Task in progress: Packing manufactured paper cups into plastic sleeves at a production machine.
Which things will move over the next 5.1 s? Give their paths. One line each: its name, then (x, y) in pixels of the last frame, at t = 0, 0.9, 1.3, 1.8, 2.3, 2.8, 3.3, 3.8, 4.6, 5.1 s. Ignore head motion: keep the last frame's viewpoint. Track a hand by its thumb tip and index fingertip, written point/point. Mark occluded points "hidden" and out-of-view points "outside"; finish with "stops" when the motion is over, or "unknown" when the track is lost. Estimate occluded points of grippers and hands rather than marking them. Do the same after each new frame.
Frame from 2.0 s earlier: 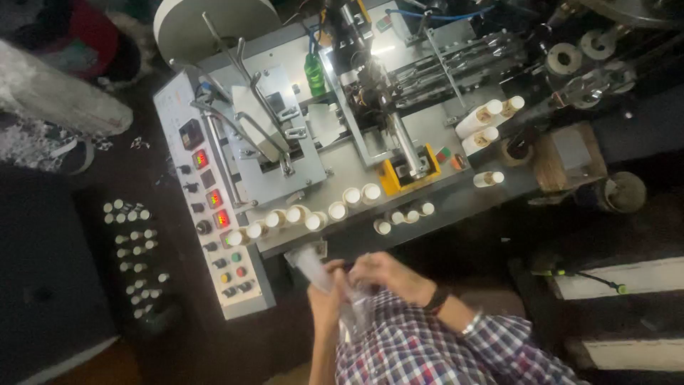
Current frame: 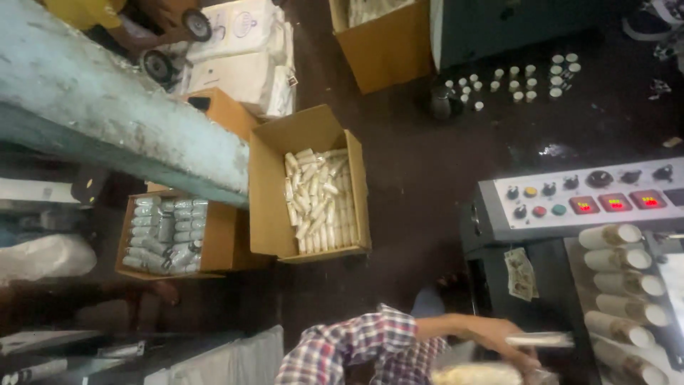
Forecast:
bundle of clear plastic sleeves: (524, 341) (451, 298) (531, 344) outside (557, 358) (549, 373) (556, 368) (553, 359) (536, 334) (523, 316)
stack of paper cups: (622, 373) (622, 373) (622, 373) (622, 373) (622, 373) (622, 373) (622, 373) (469, 353) hidden hidden
clear plastic sleeve: hidden hidden hidden outside outside (498, 375) (612, 375) (485, 362) hidden hidden
left hand: (515, 326)/(524, 308) (434, 309)/(443, 287) (525, 362)/(523, 359) outside (549, 376)/(546, 374) (535, 384)/(526, 384) (595, 359)/(596, 358) (535, 376)/(531, 379) (413, 275)/(413, 261) (517, 346)/(528, 326)
right hand: (568, 365)/(565, 354) (474, 334)/(474, 322) (545, 368)/(548, 366) outside outside outside outside outside/(519, 378) (489, 314)/(498, 304) (538, 347)/(534, 348)

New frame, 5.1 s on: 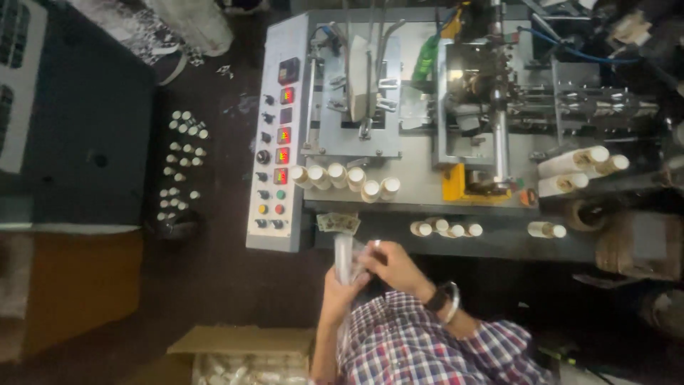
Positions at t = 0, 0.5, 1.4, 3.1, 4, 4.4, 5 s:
bundle of clear plastic sleeves: (344, 263) (367, 245) (381, 254) (257, 355) (361, 262) (335, 257) (351, 229)
clear plastic sleeve: hidden hidden hidden hidden hidden (382, 230) (357, 281)
left hand: (366, 276)/(355, 260) (382, 255)/(387, 253) (389, 270)/(389, 270) (264, 350)/(273, 335) (363, 260)/(370, 255) (358, 247)/(357, 255) (368, 241)/(370, 242)
right hand: (363, 263)/(367, 264) (401, 250)/(389, 248) (398, 273)/(391, 267) (371, 224)/(393, 202) (373, 243)/(375, 213) (420, 201)/(408, 198) (392, 229)/(388, 243)

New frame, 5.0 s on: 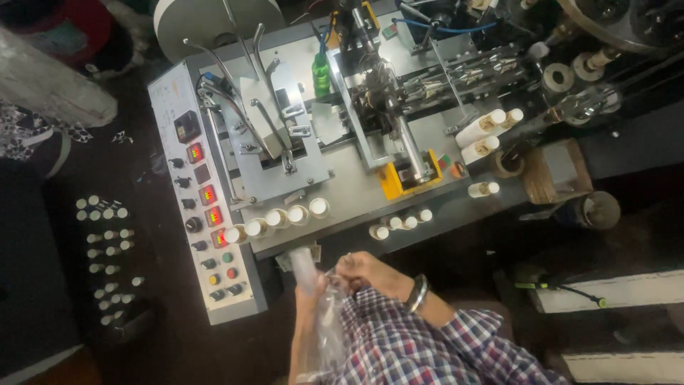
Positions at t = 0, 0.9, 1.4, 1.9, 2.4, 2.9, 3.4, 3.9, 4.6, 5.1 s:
bundle of clear plastic sleeves: (306, 274) (327, 264) (314, 259) (289, 295) (301, 295) (315, 295) (309, 279) (298, 285) (282, 274) (342, 260)
stack of paper cups: (318, 207) (318, 207) (321, 315) (323, 330) hidden hidden hidden hidden hidden hidden
stack of paper cups: (297, 215) (297, 215) (297, 215) (297, 215) (297, 215) (297, 215) (297, 215) (297, 215) (297, 215) (296, 249)
clear plastic sleeve: (329, 326) (311, 230) (325, 308) (321, 323) hidden hidden hidden hidden hidden hidden
clear plastic sleeve: hidden hidden hidden hidden hidden hidden (330, 295) (337, 345) (301, 255) (298, 237)
left hand: (325, 279)/(329, 278) (314, 243)/(316, 237) (334, 264)/(344, 268) (304, 297)/(310, 293) (279, 350)/(289, 341) (328, 305)/(321, 296) (325, 277)/(327, 269) (316, 291)/(318, 286) (294, 250)/(297, 250) (303, 242)/(303, 245)
right hand: (342, 261)/(344, 276) (326, 209)/(325, 208) (333, 268)/(335, 295) (306, 290)/(303, 279) (300, 314)/(301, 303) (318, 287)/(317, 285) (330, 269)/(319, 273) (331, 263)/(338, 281) (305, 227)/(301, 225) (291, 215)/(287, 212)

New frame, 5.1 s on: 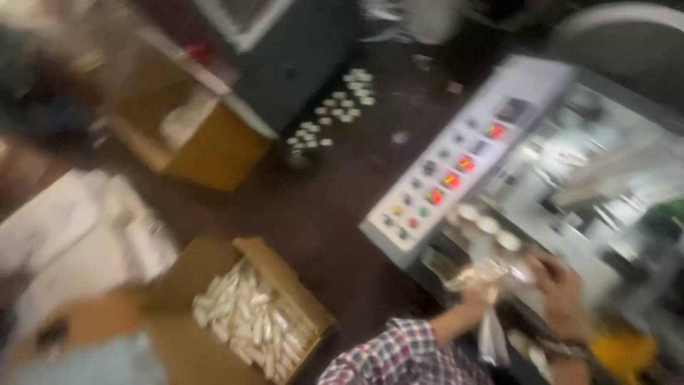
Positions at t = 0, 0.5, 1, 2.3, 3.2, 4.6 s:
bundle of clear plastic sleeves: (489, 326) (474, 287) (435, 297) (514, 289) (513, 292) (460, 266)
stack of paper cups: (481, 276) (508, 298) (459, 322) hidden hidden hidden
stack of paper cups: (507, 243) (507, 243) (507, 243) (507, 243) (507, 243) (494, 250)
clear plastic sleeve: (497, 274) (506, 297) (459, 316) hidden hidden hidden
left hand: (484, 275)/(479, 276) (493, 288)/(491, 292) (452, 295)/(458, 300) (503, 302)/(509, 262) (522, 305)/(523, 299) (475, 249)/(475, 249)

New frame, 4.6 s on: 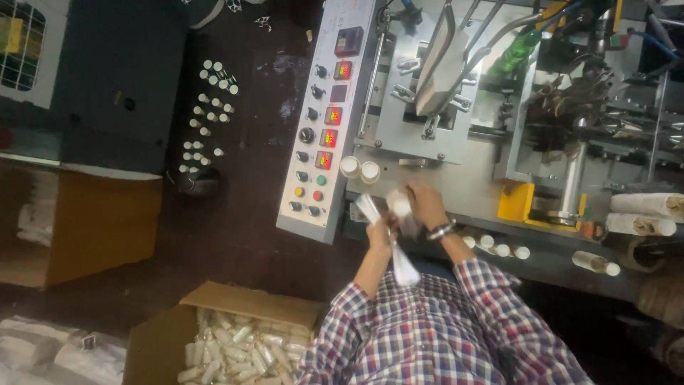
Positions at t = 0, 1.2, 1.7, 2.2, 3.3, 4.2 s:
bundle of clear plastic sleeves: (385, 235) hidden (428, 266) (449, 280) (337, 206) (369, 230)
stack of paper cups: (466, 243) (466, 243) (466, 243) (466, 243) (397, 187) (392, 183)
right hand: (405, 188)/(407, 185) (430, 282)/(430, 270) (496, 251)/(519, 250) (519, 252)/(530, 246) (393, 197)/(407, 179) (382, 232)/(384, 238)

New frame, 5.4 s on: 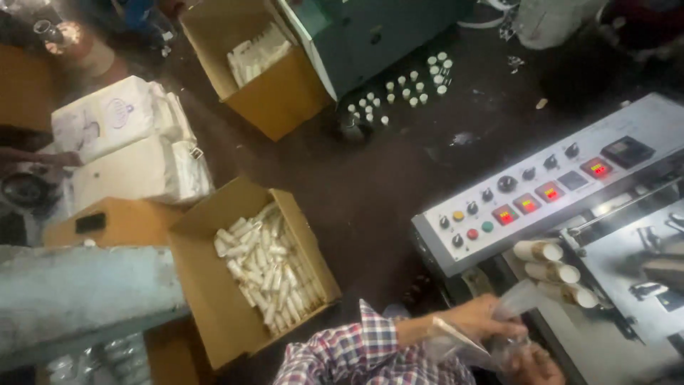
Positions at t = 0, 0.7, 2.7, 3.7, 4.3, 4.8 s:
bundle of clear plastic sleeves: (470, 340) (531, 296) (450, 301) (460, 312) (498, 350) (555, 381)
left hand: (517, 336)/(514, 334) (562, 284)/(561, 276) (440, 313)/(464, 316) (461, 318)/(477, 316) (505, 349)/(517, 344) outside/(568, 384)

